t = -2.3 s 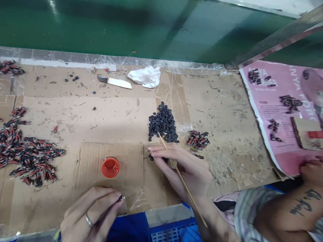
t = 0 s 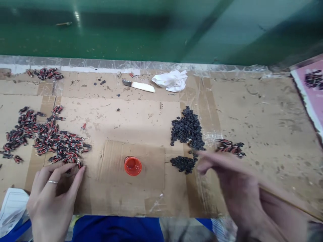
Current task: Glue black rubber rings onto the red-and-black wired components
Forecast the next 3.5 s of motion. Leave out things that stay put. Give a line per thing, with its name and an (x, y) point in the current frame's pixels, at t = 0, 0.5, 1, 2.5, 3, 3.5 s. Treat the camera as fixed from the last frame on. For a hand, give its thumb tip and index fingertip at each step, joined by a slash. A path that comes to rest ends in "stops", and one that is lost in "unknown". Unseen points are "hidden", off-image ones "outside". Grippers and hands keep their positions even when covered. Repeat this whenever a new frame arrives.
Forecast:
long thin wooden stick: (273, 193) (199, 185) (203, 176) (195, 187) (231, 178) (200, 165)
red-and-black wired component: hidden (96, 180) (118, 189) (136, 186) (138, 197) (144, 199)
left hand: (79, 170)/(73, 162) (96, 191)/(99, 179) (117, 199)/(118, 187) (135, 195)/(138, 187) (136, 202)/(137, 194) (144, 207)/(146, 198)
right hand: (236, 174)/(188, 158) (144, 166)/(142, 175) (161, 163)/(150, 178) (169, 180)/(158, 190) (201, 157)/(187, 155) (182, 147)/(177, 140)

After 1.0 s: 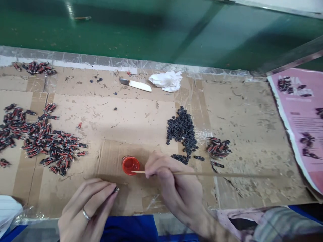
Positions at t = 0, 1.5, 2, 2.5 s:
long thin wooden stick: (201, 174) (192, 184) (224, 174) (195, 163)
red-and-black wired component: (117, 190) (135, 186) (137, 197) (143, 199)
left hand: (116, 200)/(117, 188) (134, 195)/(137, 187) (136, 202)/(135, 194) (144, 207)/(146, 198)
right hand: (160, 163)/(150, 178) (167, 178)/(157, 189) (197, 155)/(184, 154) (178, 146)/(173, 138)

